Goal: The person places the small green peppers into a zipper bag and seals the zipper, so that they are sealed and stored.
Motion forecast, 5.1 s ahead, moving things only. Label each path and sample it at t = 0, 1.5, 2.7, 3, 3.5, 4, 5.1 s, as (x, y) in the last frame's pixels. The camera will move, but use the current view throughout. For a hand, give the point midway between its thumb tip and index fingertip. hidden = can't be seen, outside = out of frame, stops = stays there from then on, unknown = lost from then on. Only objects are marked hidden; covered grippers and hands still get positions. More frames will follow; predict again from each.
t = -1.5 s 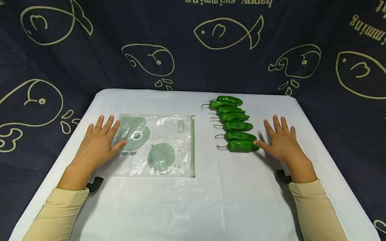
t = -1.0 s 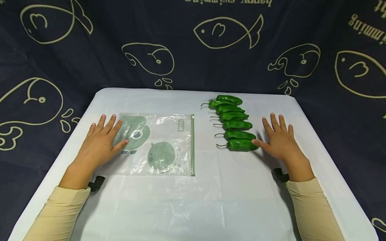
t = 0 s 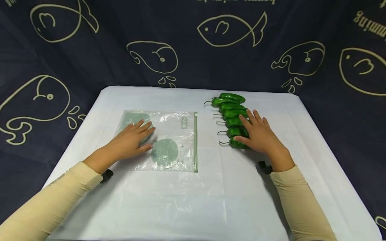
left hand: (153, 137) (201, 137) (195, 144) (195, 144) (195, 144) (194, 148) (190, 138)
right hand: (239, 127) (217, 132) (198, 136) (196, 136) stops

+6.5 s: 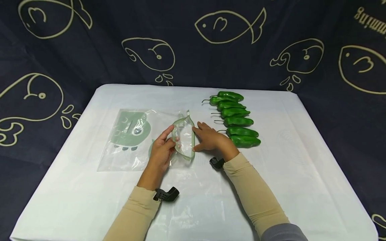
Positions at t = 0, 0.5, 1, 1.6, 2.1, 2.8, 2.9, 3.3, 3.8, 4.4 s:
left hand: (175, 134) (173, 133) (169, 132) (168, 131) (168, 131) (171, 132) stops

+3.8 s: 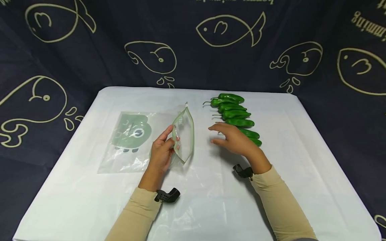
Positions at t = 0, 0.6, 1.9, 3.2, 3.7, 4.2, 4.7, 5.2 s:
small green pepper: (255, 143) (255, 143) (243, 142) (242, 144) (241, 143) (237, 141) (229, 137) (219, 135)
right hand: (211, 136) (233, 140) (247, 143) (244, 146) (243, 145) (240, 144) (233, 141) (225, 138)

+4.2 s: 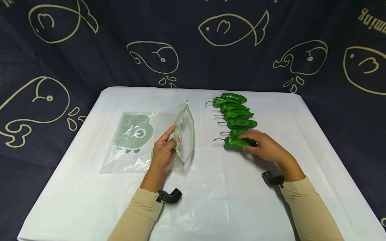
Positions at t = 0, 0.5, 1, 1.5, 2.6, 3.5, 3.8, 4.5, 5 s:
small green pepper: (239, 143) (233, 139) (224, 137) (211, 137) (206, 132) (203, 134) (199, 138) (191, 145) (187, 148)
right hand: (242, 144) (236, 141) (227, 139) (214, 139) (207, 134) (204, 136) (200, 138) (190, 147) (187, 150)

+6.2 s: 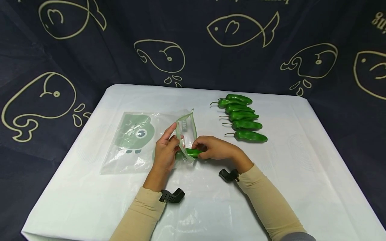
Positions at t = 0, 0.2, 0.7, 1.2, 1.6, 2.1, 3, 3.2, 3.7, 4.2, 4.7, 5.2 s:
small green pepper: (189, 153) (189, 154) (188, 155) (185, 155) (183, 156) (182, 156) (178, 156) (177, 154) stops
left hand: (178, 131) (178, 131) (177, 131) (177, 130) (178, 131) (178, 131) (178, 129) (179, 128) (181, 124) (181, 125) stops
right hand: (196, 154) (196, 155) (195, 155) (192, 156) (192, 155) (192, 156) (189, 157) (189, 157) (190, 153) (195, 147) (225, 139) (248, 136)

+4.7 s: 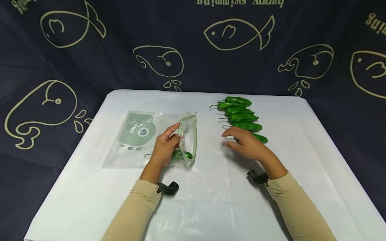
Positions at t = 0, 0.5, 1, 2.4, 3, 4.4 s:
small green pepper: (256, 138) (256, 138) (250, 137) (245, 137) (234, 137) (211, 141)
right hand: (225, 141) (247, 137) (254, 137) (249, 137) (238, 139) (214, 143)

